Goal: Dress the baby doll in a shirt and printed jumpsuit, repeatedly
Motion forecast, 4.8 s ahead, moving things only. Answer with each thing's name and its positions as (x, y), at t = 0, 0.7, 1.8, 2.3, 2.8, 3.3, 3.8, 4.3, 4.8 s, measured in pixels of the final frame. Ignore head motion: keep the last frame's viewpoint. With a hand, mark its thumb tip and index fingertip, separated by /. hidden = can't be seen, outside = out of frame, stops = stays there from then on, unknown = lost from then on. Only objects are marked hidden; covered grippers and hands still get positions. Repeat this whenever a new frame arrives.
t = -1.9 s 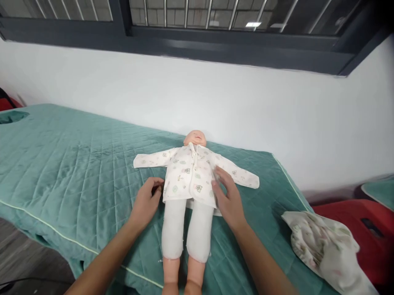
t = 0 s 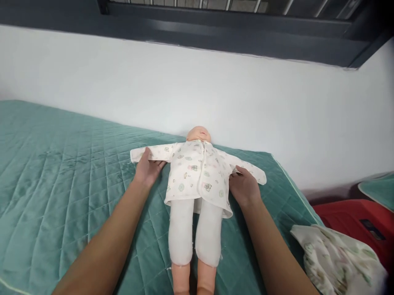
white printed baby shirt: (198, 170) (232, 191) stops
white printed baby pants: (339, 264) (339, 264) (339, 264) (339, 264) (339, 264) (314, 283) outside hidden hidden
left hand: (149, 147)/(157, 146) (134, 154)/(126, 150) (139, 189)/(141, 185) (155, 209)/(156, 200) (160, 209)/(165, 194) (154, 219)/(163, 206) unknown
right hand: (235, 166)/(233, 164) (254, 189)/(281, 181) (252, 215)/(245, 211) outside/(333, 277) (308, 285)/(281, 253) unknown

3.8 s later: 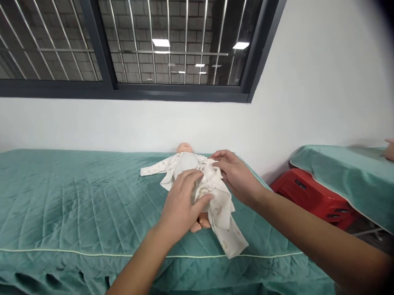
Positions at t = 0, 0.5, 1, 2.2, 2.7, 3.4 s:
white printed baby pants: (214, 197) (183, 179) (172, 191) (183, 197) (197, 202) (202, 199)
left hand: (210, 194)/(207, 174) (173, 137)/(180, 133) (170, 132)/(162, 139) (178, 163)/(176, 167) (195, 192)/(197, 182) (200, 195)/(205, 188)
right hand: (212, 164)/(213, 158) (185, 139)/(188, 147) (192, 136)/(199, 144) (191, 160)/(181, 168) (198, 165)/(190, 166) (204, 166)/(193, 170)

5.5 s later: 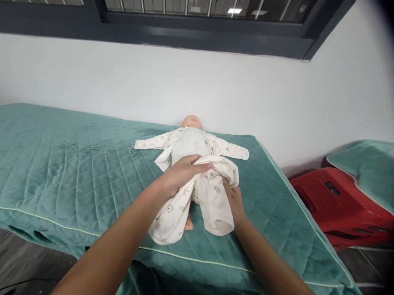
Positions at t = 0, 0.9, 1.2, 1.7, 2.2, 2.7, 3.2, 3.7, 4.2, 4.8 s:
white printed baby pants: (198, 190) (186, 176) (185, 177) (186, 178) (188, 177) (187, 177) (184, 179) (183, 181) (186, 178) (182, 184)
left hand: (215, 164)/(212, 164) (189, 152)/(189, 155) (187, 151)/(190, 156) (185, 157)/(184, 159) (183, 153)/(183, 158) (187, 161)/(186, 157) (185, 158)/(182, 158) (183, 159)/(180, 158) (186, 157)/(189, 159) (181, 154)/(183, 156)
right hand: (220, 175)/(215, 170) (184, 157)/(190, 156) (188, 154)/(192, 157) (188, 162)/(189, 158) (195, 155)/(188, 153) (195, 153)/(190, 153) (183, 159)/(187, 160) (179, 164)/(187, 160) (190, 150)/(190, 154) (180, 175)/(175, 168)

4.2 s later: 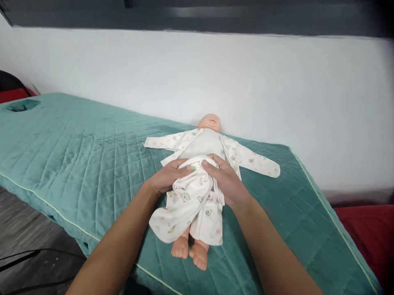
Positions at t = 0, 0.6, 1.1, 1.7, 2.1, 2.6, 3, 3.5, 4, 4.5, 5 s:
white printed baby pants: (192, 195) (186, 202) (195, 201) (194, 204) (189, 225) (189, 238) (182, 233) (186, 232) (183, 222) (185, 208) (192, 203)
left hand: (195, 169)/(199, 169) (190, 164)/(193, 164) (197, 180)/(201, 176) (187, 174)/(196, 171) (175, 237)/(186, 214) (173, 274)/(175, 246) (158, 253)/(160, 253) (166, 262)/(176, 239) (160, 213)/(160, 211) (166, 187)/(170, 185) (170, 182)/(176, 177)
right hand: (203, 161)/(202, 164) (185, 191)/(181, 180) (198, 163)/(195, 165) (190, 183)/(182, 178) (193, 198)/(193, 201) (194, 206)/(191, 209) (188, 210)/(197, 213) (182, 213)/(193, 211) (182, 221)/(185, 209) (187, 206)/(188, 203) (207, 179)/(210, 181)

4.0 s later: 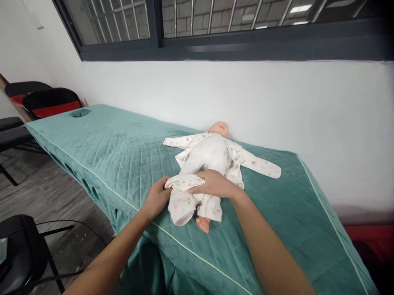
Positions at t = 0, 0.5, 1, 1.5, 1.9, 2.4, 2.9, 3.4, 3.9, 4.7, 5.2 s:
white printed baby shirt: (235, 156) (235, 156) (235, 156) (235, 156) (236, 150) (236, 150) (244, 161) (243, 155) stops
white printed baby pants: (190, 198) (192, 189) (198, 186) (198, 186) (197, 185) (197, 185) (197, 185) (197, 185) (197, 185) (196, 189) (197, 181)
left hand: (173, 189)/(174, 188) (179, 172)/(182, 171) (182, 170)/(187, 166) (175, 159)/(183, 165) (190, 151)/(193, 144) (184, 140)/(184, 144) (171, 143)/(171, 145) (190, 155)/(189, 160) (190, 152)/(189, 157) (188, 176)/(189, 175) (192, 154)/(188, 156)
right hand: (189, 190)/(192, 187) (194, 184)/(194, 183) (209, 164)/(212, 168) (211, 164)/(213, 164) (230, 155)/(235, 153) (234, 154)/(235, 157) (269, 164)/(269, 164) (229, 163)/(230, 176) (229, 165)/(231, 176) (204, 184)/(203, 178) (218, 164)/(224, 173)

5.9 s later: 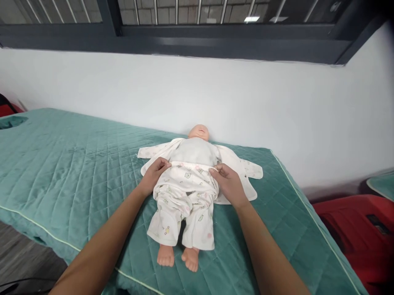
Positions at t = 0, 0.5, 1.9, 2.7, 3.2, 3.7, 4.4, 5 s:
white printed baby pants: (187, 199) (187, 200) (188, 201) (187, 199) (190, 201) (195, 201) (189, 201) (187, 202)
left hand: (172, 164)/(169, 167) (176, 173)/(174, 173) (178, 174)/(186, 166) (177, 174)/(185, 168) (180, 171)/(184, 169) (185, 164)/(188, 163) (172, 158)/(173, 155) (185, 165)/(180, 165)
right hand: (211, 169)/(214, 174) (214, 176)/(215, 176) (211, 177)/(212, 171) (212, 181)/(215, 182) (213, 176)/(213, 172) unknown

